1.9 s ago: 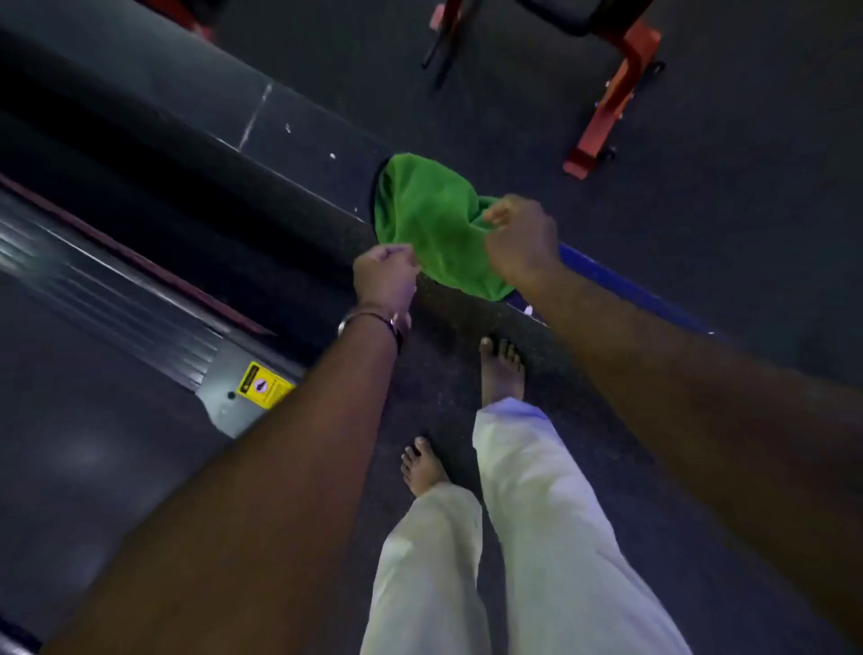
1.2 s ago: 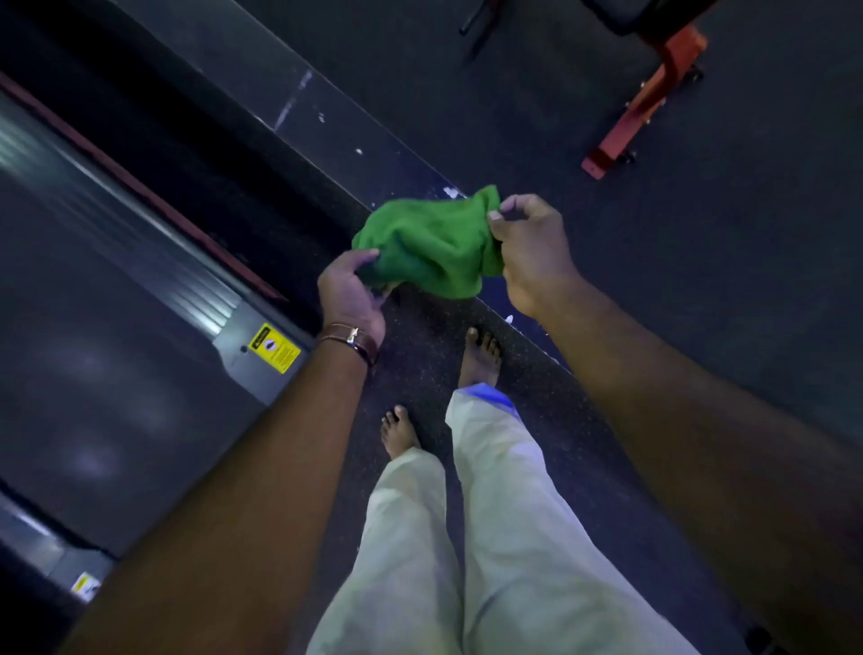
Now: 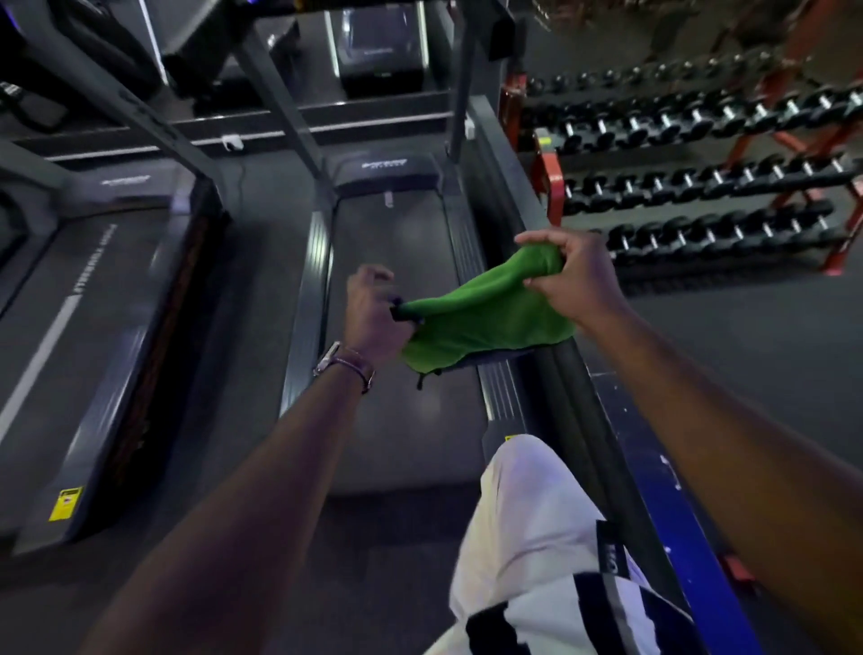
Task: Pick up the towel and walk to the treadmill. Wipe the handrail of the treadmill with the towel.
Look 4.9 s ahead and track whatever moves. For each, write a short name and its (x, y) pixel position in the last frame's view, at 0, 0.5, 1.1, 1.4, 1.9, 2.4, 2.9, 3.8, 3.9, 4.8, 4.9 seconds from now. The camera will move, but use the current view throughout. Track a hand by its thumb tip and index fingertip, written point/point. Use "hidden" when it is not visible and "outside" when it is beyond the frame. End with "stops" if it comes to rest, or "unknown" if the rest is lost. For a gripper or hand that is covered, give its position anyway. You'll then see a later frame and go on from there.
green and dark gray towel: (485, 317) (388, 175) outside outside outside outside outside outside (496, 0) (486, 5) (493, 6)
left hand: (413, 319)/(402, 303) (354, 183)/(367, 177) outside outside outside outside outside outside outside/(498, 1) stops
right hand: (519, 281)/(514, 234) (416, 151)/(415, 127) outside outside outside outside outside outside outside (482, 1)/(496, 6) (492, 1)/(499, 8)

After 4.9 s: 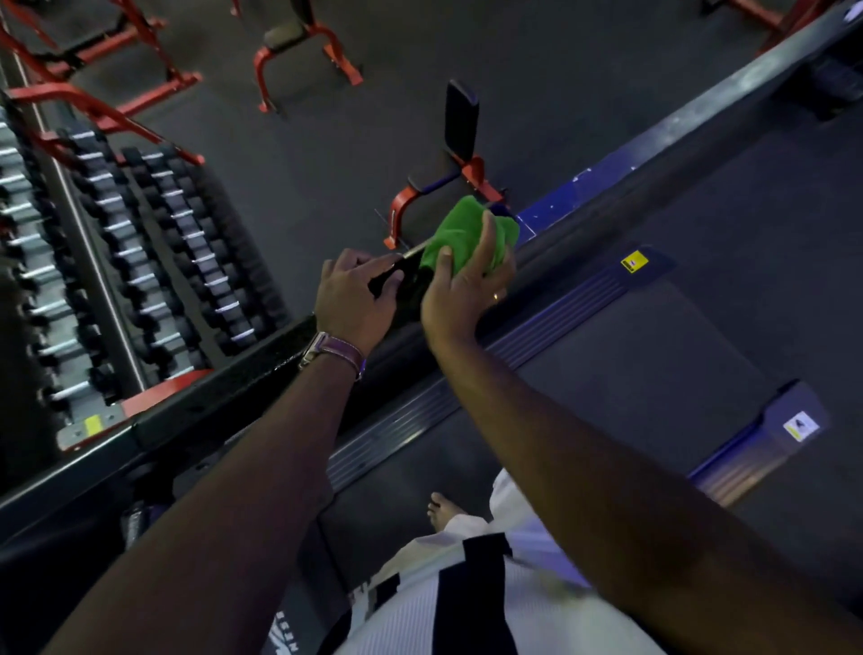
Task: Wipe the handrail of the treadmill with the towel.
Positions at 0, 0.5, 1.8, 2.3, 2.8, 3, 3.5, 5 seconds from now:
green and dark gray towel: (465, 243) (480, 267) (460, 225) (464, 208) (440, 225) (453, 220) (474, 214) (471, 227)
left hand: (397, 270)/(396, 252) (405, 256)/(403, 242) (393, 250)/(390, 262) (393, 246)/(393, 268) (390, 243)/(390, 267) (390, 243)/(389, 267) (392, 246)/(393, 265) (397, 249)/(390, 272)
right hand: (444, 252)/(484, 224) (465, 275)/(491, 272) (433, 214)/(431, 216) (461, 208)/(458, 219) (428, 222)/(435, 231) (433, 218)/(424, 236) (470, 203)/(450, 221) (439, 224)/(446, 207)

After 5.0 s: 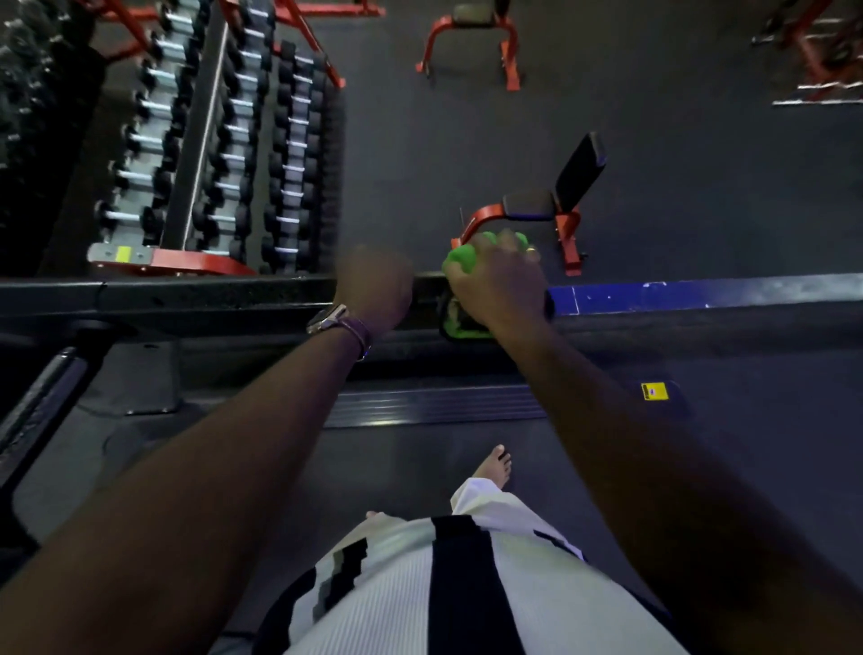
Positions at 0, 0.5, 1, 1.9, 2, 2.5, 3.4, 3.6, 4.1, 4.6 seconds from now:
green and dark gray towel: (483, 284) (427, 291) (427, 264) (380, 263) (399, 271) (392, 272) (345, 265) (380, 267) (340, 279) (398, 299)
left hand: (407, 265)/(393, 280) (380, 278)/(377, 274) (358, 266)/(352, 278) (306, 267)/(304, 281) (305, 270)/(304, 281) (293, 267)/(291, 282) (287, 261)/(276, 275) (287, 262)/(276, 277) (290, 261)/(278, 277) (317, 269)/(298, 288)
right hand: (453, 266)/(472, 253) (412, 269)/(414, 252) (409, 263)/(405, 276) (390, 269)/(388, 282) (393, 269)/(373, 264) (364, 273)/(357, 271) (331, 266)/(343, 285) (360, 266)/(370, 279) (348, 317)/(321, 268) (392, 332)/(369, 299)

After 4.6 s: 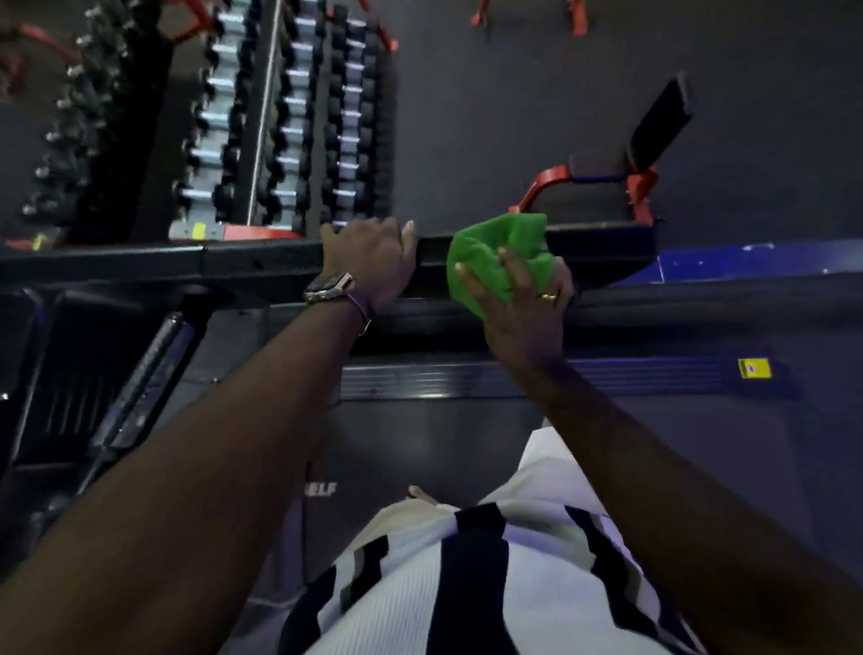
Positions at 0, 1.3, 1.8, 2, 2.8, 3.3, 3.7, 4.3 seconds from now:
green and dark gray towel: (499, 259) (523, 316) (584, 307) (498, 320) (461, 319) (475, 324) (431, 256) (396, 218)
left hand: (412, 228)/(387, 251) (405, 225)/(389, 250) (406, 227)/(392, 253) (405, 228)/(390, 254) (400, 228)/(387, 250) (401, 226)/(390, 249) (355, 232)/(354, 243) (313, 241)/(312, 234)
right hand: (489, 297)/(468, 260) (560, 295)/(541, 283) (626, 261)/(601, 262) (531, 289)/(500, 279) (490, 288)/(458, 283) (494, 297)/(463, 290) (432, 267)/(419, 236) (413, 235)/(418, 240)

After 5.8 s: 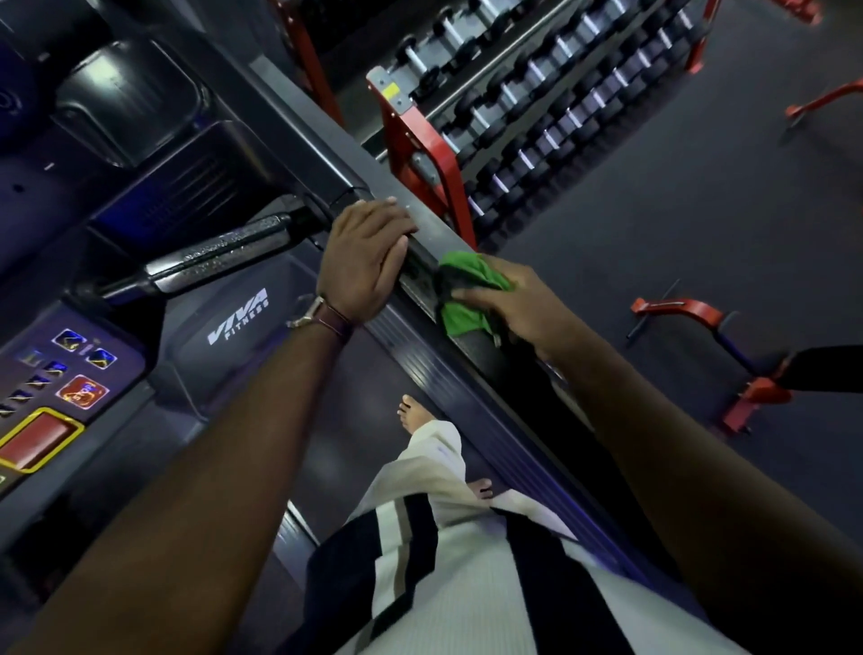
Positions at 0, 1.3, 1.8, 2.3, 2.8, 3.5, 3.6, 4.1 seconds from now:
green and dark gray towel: (472, 293) (467, 286) (435, 257) (434, 304) (423, 313) (463, 376) (492, 396) (521, 426)
left hand: (400, 235)/(411, 228) (385, 195)/(376, 210) (382, 193)/(374, 211) (386, 199)/(380, 208) (390, 225)/(401, 221) (398, 233)/(404, 223) (400, 234)/(405, 221) (410, 250)/(414, 234)
right hand: (473, 306)/(465, 283) (441, 293)/(438, 267) (404, 297)/(426, 234) (403, 324)/(391, 291) (406, 330)/(379, 299) (466, 401)/(442, 370) (486, 410)/(459, 378) (505, 448)/(481, 418)

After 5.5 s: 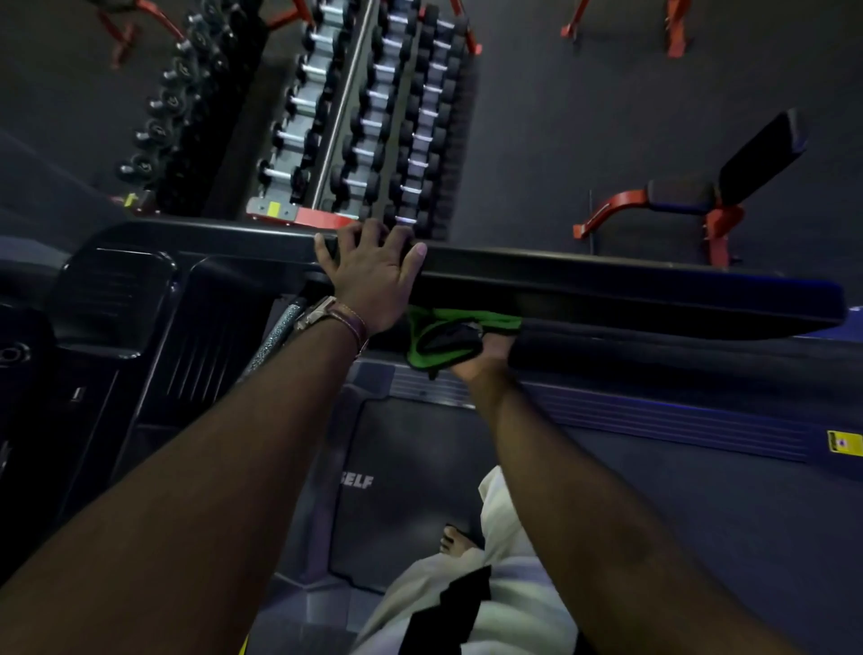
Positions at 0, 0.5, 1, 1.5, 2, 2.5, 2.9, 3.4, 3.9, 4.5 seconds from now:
green and dark gray towel: (458, 338) (434, 356) (389, 259) (371, 245) (363, 250) (367, 251) (402, 289) (390, 271) (322, 220) (307, 228)
left hand: (419, 244)/(408, 238) (404, 240)/(399, 226) (328, 314)/(303, 298) (331, 300)/(307, 305) (338, 293)/(305, 300) (327, 299)/(305, 301) (320, 332)/(300, 310) (307, 325)/(298, 305) (322, 313)/(306, 303) (324, 316)/(304, 302)
right hand: (497, 302)/(473, 298) (449, 319)/(423, 324) (390, 310)/(360, 255) (381, 302)/(348, 236) (351, 261)/(354, 236) (381, 286)/(353, 271) (412, 330)/(362, 311) (413, 302)/(359, 277) (313, 228)/(336, 244) (329, 255)/(303, 231)

